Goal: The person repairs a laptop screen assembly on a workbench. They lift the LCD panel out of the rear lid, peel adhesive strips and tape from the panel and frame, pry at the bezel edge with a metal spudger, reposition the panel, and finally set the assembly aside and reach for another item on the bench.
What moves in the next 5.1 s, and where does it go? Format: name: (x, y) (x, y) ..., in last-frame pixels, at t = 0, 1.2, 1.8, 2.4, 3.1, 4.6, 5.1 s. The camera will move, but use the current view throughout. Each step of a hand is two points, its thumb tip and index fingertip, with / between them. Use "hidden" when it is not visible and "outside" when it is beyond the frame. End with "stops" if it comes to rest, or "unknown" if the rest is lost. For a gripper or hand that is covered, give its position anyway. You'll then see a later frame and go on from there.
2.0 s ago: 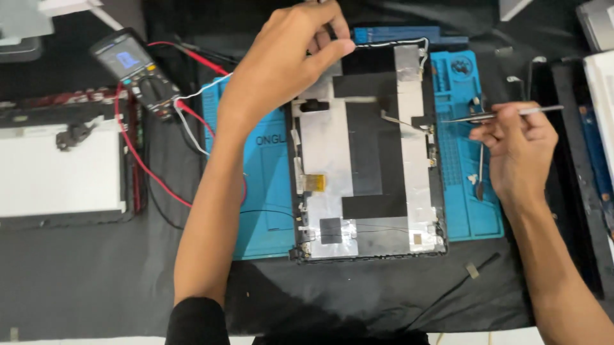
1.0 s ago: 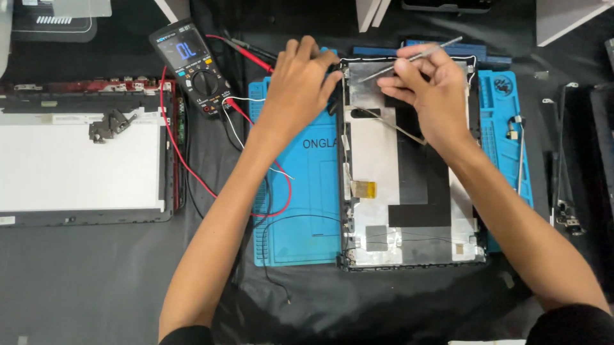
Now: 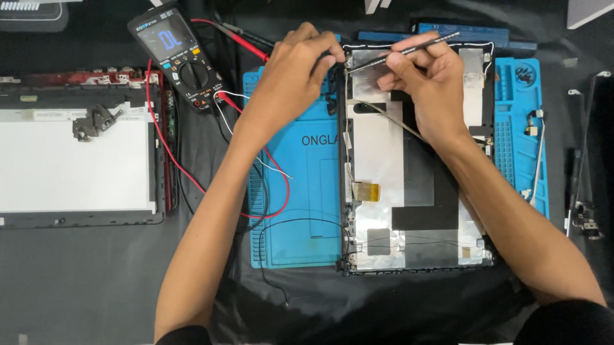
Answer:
metal tweezers: (403, 53) (397, 51) (410, 118) (395, 125) (426, 124) (388, 215) (390, 216)
gray display cable with gold connector: (366, 104) (363, 104) (361, 98) (361, 100) (352, 119) stops
black tape strip: (332, 103) (342, 105) (337, 92) (331, 93) hidden (312, 114) (312, 114)
left hand: (330, 59)/(336, 56) (339, 111)/(342, 95) (330, 100)/(341, 92) (321, 99)/(340, 94) unknown
right hand: (393, 57)/(397, 50) (400, 50)/(395, 47) (402, 122)/(402, 115) (384, 131)/(387, 123) (413, 130)/(417, 123) (383, 225)/(380, 209) (381, 227)/(376, 210)

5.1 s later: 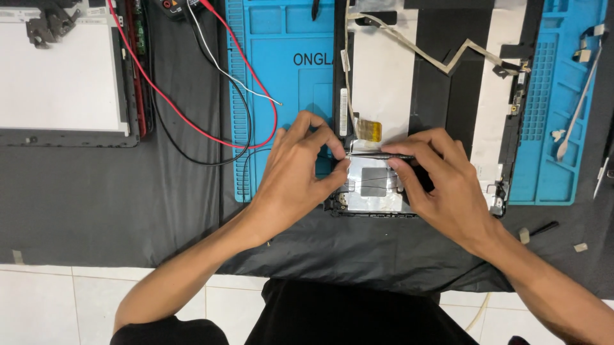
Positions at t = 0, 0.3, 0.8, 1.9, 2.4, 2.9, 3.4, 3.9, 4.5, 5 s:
metal tweezers: (403, 156) (401, 157) (402, 156) (401, 158) (400, 158) (400, 157) (400, 155) (403, 153) (404, 156) (401, 179)
left hand: (345, 166)/(336, 156) (345, 167)/(336, 157) (347, 166)/(336, 160) (345, 167)/(337, 156) (345, 167)/(336, 156) (345, 169)/(337, 158) (344, 167)/(337, 160) (346, 168)/(339, 159) (328, 155)/(343, 150) (344, 153)/(342, 145)
right hand: (391, 168)/(388, 148) (392, 166)/(388, 152) (392, 164)/(389, 151) (391, 167)/(388, 152) (389, 167)/(385, 150) (389, 167)/(385, 150) (390, 163)/(387, 149) (390, 162)/(387, 147) (384, 173)/(390, 151) (358, 180)/(372, 164)

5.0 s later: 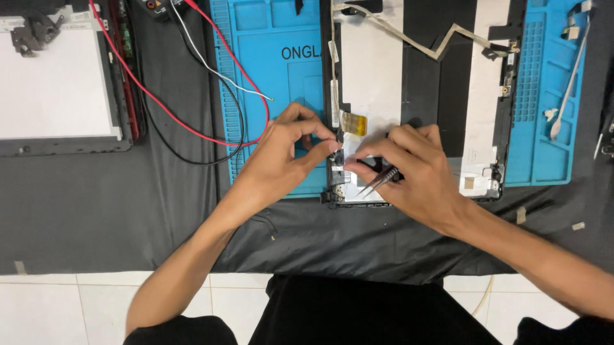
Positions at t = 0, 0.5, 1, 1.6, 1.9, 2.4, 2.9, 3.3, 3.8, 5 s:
metal tweezers: (391, 172) (372, 171) (374, 170) (373, 168) (376, 163) (374, 163) (371, 168) (372, 173) (417, 72) outside
gray display cable with gold connector: (354, 7) (354, 7) (354, 7) (354, 7) (354, 7) (354, 7) (354, 7) (354, 4) outside outside
left hand: (334, 150)/(332, 142) (330, 135)/(332, 127) (333, 159)/(337, 144) (335, 155)/(338, 145) (334, 157)/(338, 147) (336, 159)/(341, 146) (334, 157)/(338, 153) (325, 145)/(327, 136) (327, 109)/(329, 102) (579, 127)/outside
right hand: (350, 176)/(363, 160) (342, 165)/(350, 152) (342, 165)/(351, 150) (343, 166)/(354, 157) (345, 165)/(355, 154) (342, 171)/(354, 157) (341, 170)/(357, 162) (344, 170)/(354, 164) (412, 80)/(415, 70) outside

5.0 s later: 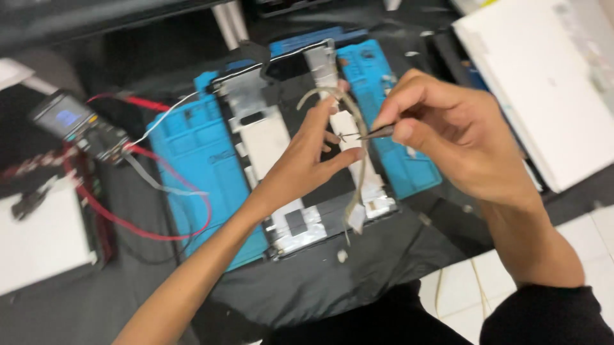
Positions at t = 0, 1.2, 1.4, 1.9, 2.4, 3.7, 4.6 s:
black laptop rear lid with foil lining: (302, 151) (302, 151) (302, 151) (291, 158) (237, 189) (128, 203) (153, 198)
metal tweezers: (389, 130) (389, 100) (389, 97) (365, 146) (383, 115) (330, 76) (334, 73)
gray display cable with gold connector: (353, 107) (479, 120) stops
thin white antenna wire: (161, 117) (161, 117) (161, 117) (161, 117) (161, 117) (181, 108) (194, 107)
left hand: (359, 153)/(346, 108) (264, 122)/(266, 117) (219, 109)/(211, 116) (219, 113)/(204, 102) (207, 113)/(217, 94) (224, 87)/(198, 29) (236, 100)/(234, 78)
right hand: (399, 126)/(389, 121) (448, 77)/(448, 82) (375, 103)/(395, 105) (349, 164)/(373, 156) (385, 139)/(372, 140) (301, 79)/(317, 60) (303, 79)/(321, 60)

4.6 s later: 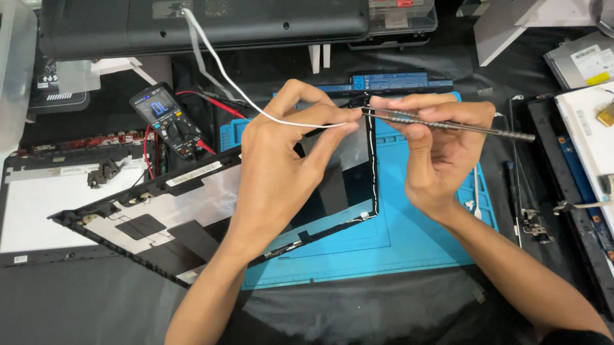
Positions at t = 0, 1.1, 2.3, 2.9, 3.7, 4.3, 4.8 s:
metal tweezers: (446, 125) (450, 104) (460, 79) (471, 81) (454, 106) (450, 111) (437, 108)
thin white antenna wire: (283, 122) (285, 118) (326, 90) (299, 166) (280, 113) (276, 103) (276, 108)
left hand: (348, 127)/(354, 107) (356, 120)/(356, 100) (352, 118)/(363, 102) (365, 136)/(365, 115) (342, 116)/(340, 104) (340, 111)/(333, 103) (343, 123)/(335, 107)
right hand: (412, 122)/(435, 110) (417, 107)/(437, 95) (449, 85)/(453, 73) (446, 90)/(453, 86) (427, 110)/(441, 96) (412, 115)/(429, 100) (412, 111)/(426, 99)

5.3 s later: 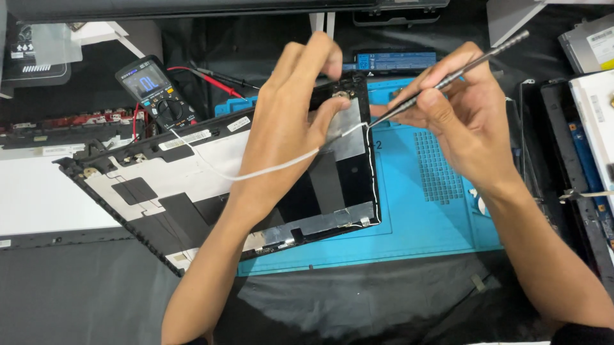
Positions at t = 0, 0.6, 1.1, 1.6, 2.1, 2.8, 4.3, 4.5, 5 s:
black laptop rear lid with foil lining: (245, 180) (307, 170) (371, 202) (356, 257) (357, 250) stops
metal tweezers: (449, 79) (542, 26) (504, 66) (410, 126) (362, 144) (355, 157) (374, 148) (380, 143) (379, 144)
thin white antenna wire: (283, 165) (110, 151) (218, 156) (219, 159) (251, 222) (276, 255) stops
left hand: (349, 99)/(335, 63) (204, 48)/(164, 14) (297, 111)/(300, 82) (290, 175)/(284, 152) (297, 173)/(300, 159) (298, 177)/(296, 171) (304, 180)/(297, 175) (303, 180)/(296, 176) (307, 182)/(293, 180)
right hand: (430, 89)/(438, 85) (562, 25)/(526, 31) (467, 65)/(457, 66) (379, 143)/(375, 136) (346, 155)/(340, 145) (341, 168)/(341, 158) (357, 162)/(357, 153) stops

